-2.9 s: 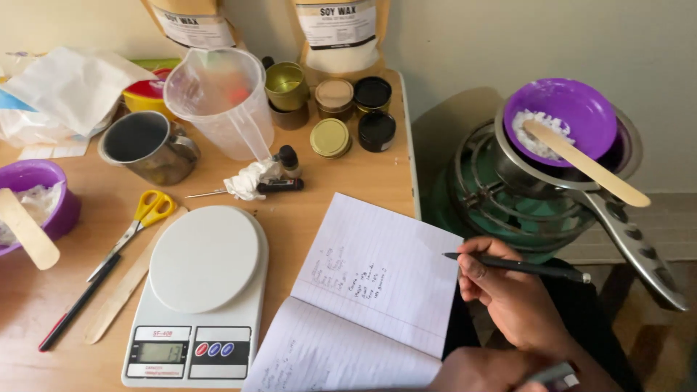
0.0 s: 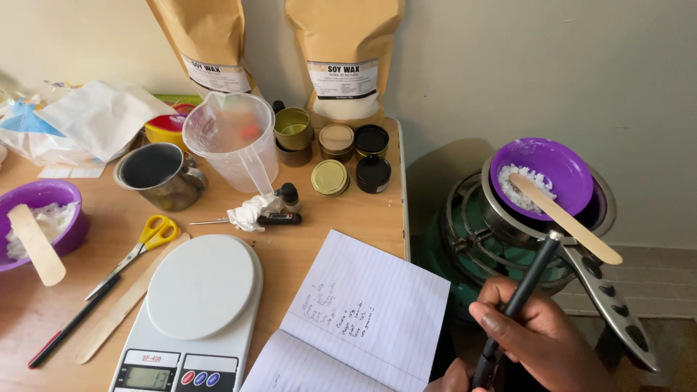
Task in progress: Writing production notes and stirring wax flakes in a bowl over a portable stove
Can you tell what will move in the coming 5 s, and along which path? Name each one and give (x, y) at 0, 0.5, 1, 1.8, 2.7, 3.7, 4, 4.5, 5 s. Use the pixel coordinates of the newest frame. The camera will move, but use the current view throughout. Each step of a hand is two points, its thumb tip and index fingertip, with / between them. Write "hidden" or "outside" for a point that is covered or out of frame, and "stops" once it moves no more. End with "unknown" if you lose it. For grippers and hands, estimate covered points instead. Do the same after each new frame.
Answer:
black pen: (518, 305) (505, 331) (505, 329) (452, 334) (62, 299) (105, 265) stops
red exercise book: (348, 338) (348, 338) (348, 338) (337, 370) (341, 391) outside (406, 353) (295, 364) outside
right hand: (478, 309)/(497, 334) (503, 314)/(465, 340) (497, 292)/(497, 333) (455, 321)/(452, 306) (446, 385)/(439, 365) outside/(443, 369) outside/(455, 371) outside/(408, 378) outside

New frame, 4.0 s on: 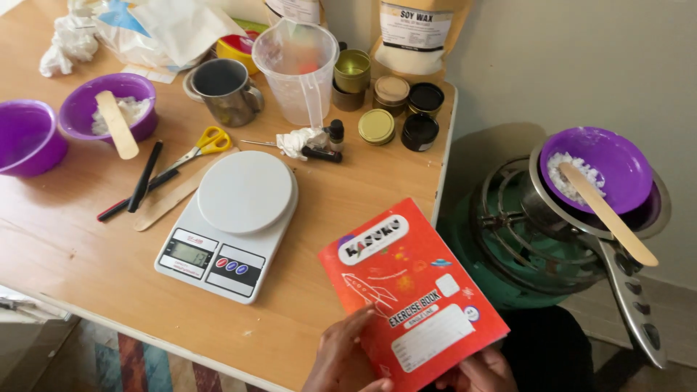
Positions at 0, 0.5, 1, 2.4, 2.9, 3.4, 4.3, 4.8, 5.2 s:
red exercise book: (412, 296) (310, 278) (53, 271) (106, 175) (106, 175) hidden hidden hidden hidden
purple bowl of wax flakes: (596, 170) (596, 170) (596, 170) (596, 170) (596, 170) (596, 170) (581, 162) stops
wooden stirring stick: (609, 215) (609, 215) (609, 215) (609, 215) (609, 215) (609, 215) (609, 215) (609, 215) (601, 199)
left hand: (377, 347)/(369, 316) (302, 355)/(280, 327) (4, 324)/outside (76, 200)/(67, 186) (380, 159)/(382, 159) (504, 115)/(505, 112) (548, 130)/(546, 118) (547, 132)/(546, 124) (546, 135)/(543, 118)
right hand: (456, 346)/(453, 324) (413, 357)/(408, 318) (385, 358)/(381, 324) (400, 347)/(385, 331) unknown

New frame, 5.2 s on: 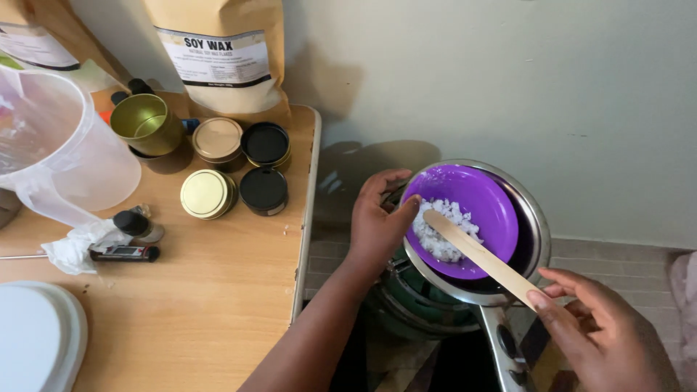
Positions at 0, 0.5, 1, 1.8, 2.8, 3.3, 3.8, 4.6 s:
wooden stirring stick: (490, 264) (514, 248) (511, 243) (512, 264) (525, 276) (536, 263) (556, 288) (573, 264)
right hand: (537, 298)/(541, 272) (528, 267)/(553, 241) (530, 256)/(536, 238) (550, 264)/(548, 256) (561, 279)/(551, 277) (573, 274)/(550, 277) (596, 288)/(586, 290) (600, 271)/(604, 272)

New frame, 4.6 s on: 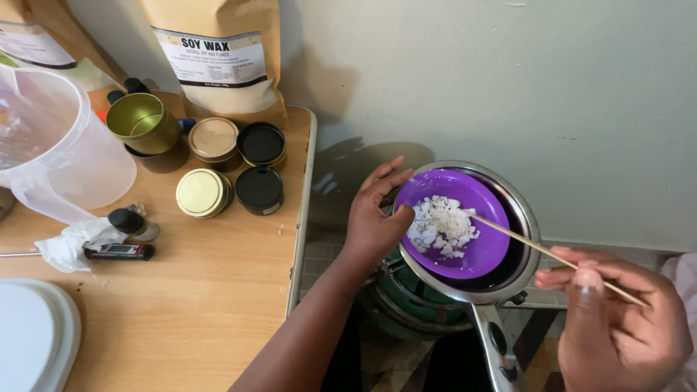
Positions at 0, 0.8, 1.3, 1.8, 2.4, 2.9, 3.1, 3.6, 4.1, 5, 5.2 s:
purple bowl of wax flakes: (451, 223) (451, 231) (451, 221) (451, 229) (456, 213) (468, 220) (468, 220) (468, 220) (475, 224) (343, 347) (297, 391)
wooden stirring stick: (555, 258) (504, 263) (555, 255) (526, 261) (527, 250) (534, 276) (548, 288) outside stops
steel saucepan with long handle: (467, 241) (467, 241) (467, 241) (467, 241) (467, 241) (467, 241) (467, 241) (466, 243) (463, 244) (347, 340) (314, 372)
left hand: (403, 205)/(413, 174) (403, 208)/(414, 174) (405, 207)/(415, 174) (406, 206)/(414, 175) (414, 204)/(410, 169) (385, 203)/(371, 174) (375, 230)/(357, 207) (500, 371)/(509, 359) outside/(533, 374) outside outside
right hand: (585, 267)/(588, 269) (556, 263)/(541, 255) (596, 256)/(582, 254) (582, 259)/(571, 258) (579, 266)/(594, 249) (591, 301)/(611, 277) (598, 320)/(618, 292) (533, 382)/(519, 364) outside outside outside

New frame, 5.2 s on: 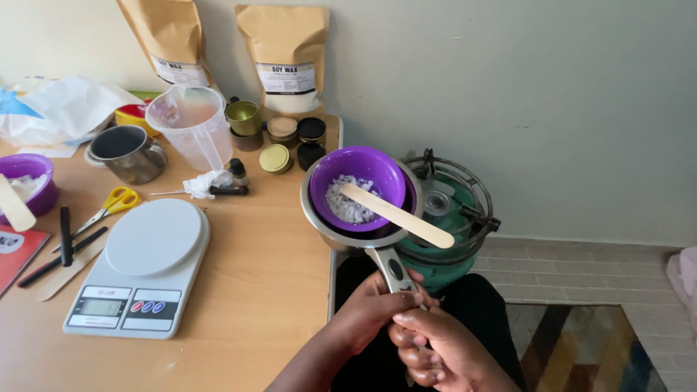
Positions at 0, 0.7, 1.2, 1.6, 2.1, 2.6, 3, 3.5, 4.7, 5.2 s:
purple bowl of wax flakes: (357, 188) (292, 221) (284, 216) (279, 212) (277, 219) (275, 221) (280, 222) (283, 224) (280, 229) (280, 229)
wooden stirring stick: (396, 216) (396, 216) (396, 216) (396, 216) (330, 227) (332, 222) (350, 220) (338, 224) (317, 224) (328, 224)
steel saucepan with long handle: (362, 209) (295, 241) stops
left hand: (417, 296)/(420, 280) (323, 341)/(347, 317) (216, 161)/(215, 169) (256, 180)/(263, 174) (259, 194)/(259, 182) (254, 191)/(256, 179) (256, 197)/(263, 180) (265, 197)/(268, 183) (263, 199)/(263, 191) (262, 200)/(263, 191)
right hand: (397, 318)/(405, 312) (333, 372)/(320, 342) (353, 319)/(331, 338) (380, 290)/(376, 268) (369, 240)/(373, 221) (355, 236)/(359, 228) (374, 229)/(376, 225) (353, 224)/(355, 228) (337, 234)/(337, 227) (339, 235)/(343, 232)

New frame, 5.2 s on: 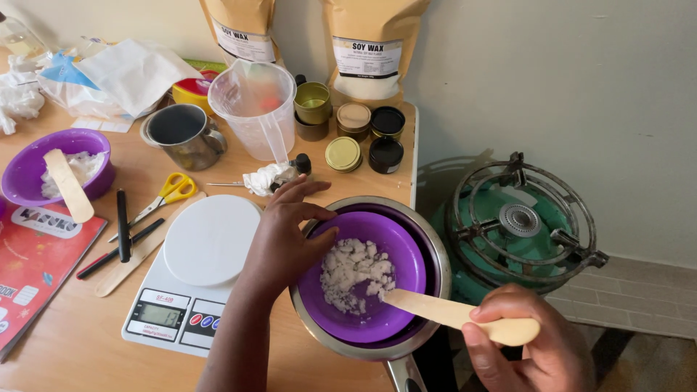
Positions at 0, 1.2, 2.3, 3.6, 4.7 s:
purple bowl of wax flakes: (362, 277) (359, 282) (360, 280) (384, 284) (379, 287)
wooden stirring stick: (460, 316) (458, 306) (428, 294) (470, 316) (453, 297)
left hand: (336, 232)/(337, 219) (337, 233)/(341, 222) (337, 233)/(337, 225) (350, 240)/(346, 230) (349, 240)/(343, 238)
right hand: (469, 328)/(471, 320) (491, 313)/(486, 306) (451, 309)/(453, 300) (511, 348)/(472, 320) (488, 324)/(473, 316)

